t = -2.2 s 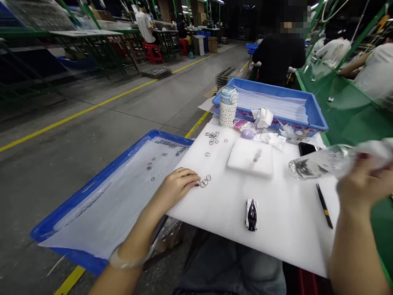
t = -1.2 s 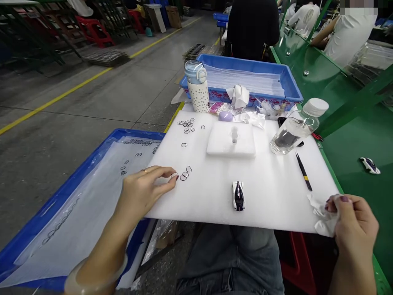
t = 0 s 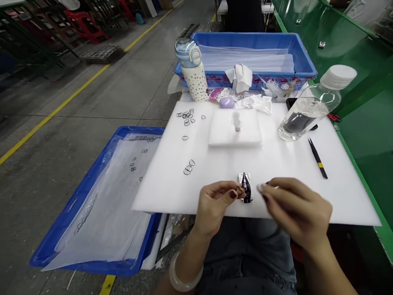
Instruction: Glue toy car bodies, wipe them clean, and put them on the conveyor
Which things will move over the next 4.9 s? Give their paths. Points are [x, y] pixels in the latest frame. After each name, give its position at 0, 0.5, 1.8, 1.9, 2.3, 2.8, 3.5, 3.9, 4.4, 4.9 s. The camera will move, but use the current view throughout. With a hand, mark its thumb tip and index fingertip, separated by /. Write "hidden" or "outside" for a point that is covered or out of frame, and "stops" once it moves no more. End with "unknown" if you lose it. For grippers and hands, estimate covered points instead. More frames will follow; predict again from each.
black and white toy car body: [245, 187] [244, 184] [243, 189] [244, 189] [242, 190] [246, 189] [245, 189] outside outside outside
black and white toy car body: hidden hidden hidden hidden outside outside outside outside outside [237, 185]
white wiping tissue: [263, 189] [260, 191] [264, 192] [267, 191] [263, 196] [282, 179] [289, 179] stops
left hand: [238, 192]/[237, 186] [247, 195]/[251, 189] [242, 199]/[253, 178] [245, 200]/[252, 179] [244, 192]/[247, 182] [240, 188]/[248, 179] [238, 189]/[248, 179] [243, 193]/[248, 183] [242, 194]/[247, 184] [237, 192]/[241, 170]
right hand: [263, 194]/[257, 192] [256, 186]/[252, 187] [256, 186]/[252, 189] [262, 186]/[258, 186] [261, 197]/[254, 191] [277, 180]/[276, 168] [247, 197]/[245, 177] outside outside [251, 180]/[240, 177]

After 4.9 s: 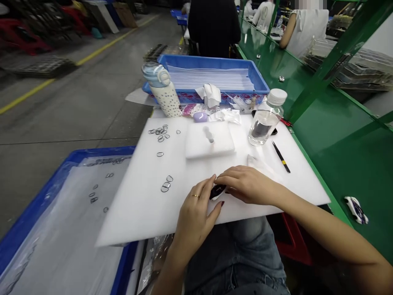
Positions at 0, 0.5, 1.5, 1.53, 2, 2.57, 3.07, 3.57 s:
black and white toy car body: [217, 191] [223, 188] [225, 190] [225, 190] [226, 190] [226, 190] [228, 190] [233, 194]
clear glue syringe: [209, 135] [219, 126] [258, 176] [257, 176] [255, 177] [255, 180] [254, 180] [258, 152]
left hand: [218, 197]/[219, 175] [225, 203]/[226, 181] [242, 194]/[236, 185] [242, 194]/[236, 186] [243, 196]/[237, 187] [243, 193]/[237, 186] [242, 189]/[236, 185] [246, 206]/[235, 186]
right hand: [229, 184]/[219, 182] [210, 134]/[212, 140] [277, 160]/[261, 186] [276, 160]/[260, 186] [271, 160]/[257, 187] [275, 160]/[255, 191] [277, 160]/[255, 192] [243, 131]/[237, 162]

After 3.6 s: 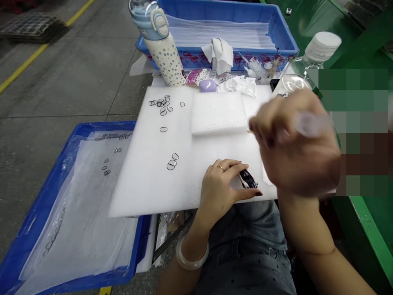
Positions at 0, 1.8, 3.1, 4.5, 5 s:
white wiping tissue: [265, 174] [290, 162] [261, 170] [258, 172] [270, 156]
clear glue syringe: [301, 125] [225, 109] stops
small black-rimmed clear window piece: [170, 167] [217, 183] [245, 177] hidden hidden
left hand: [259, 191]/[248, 169] [222, 182]/[222, 177] [238, 181]/[237, 176] [240, 190]/[248, 165] [244, 189]/[248, 168]
right hand: [293, 80]/[263, 140] [306, 142]/[310, 153] [261, 172]/[258, 172] [261, 178]/[256, 175] [271, 165]/[268, 154]

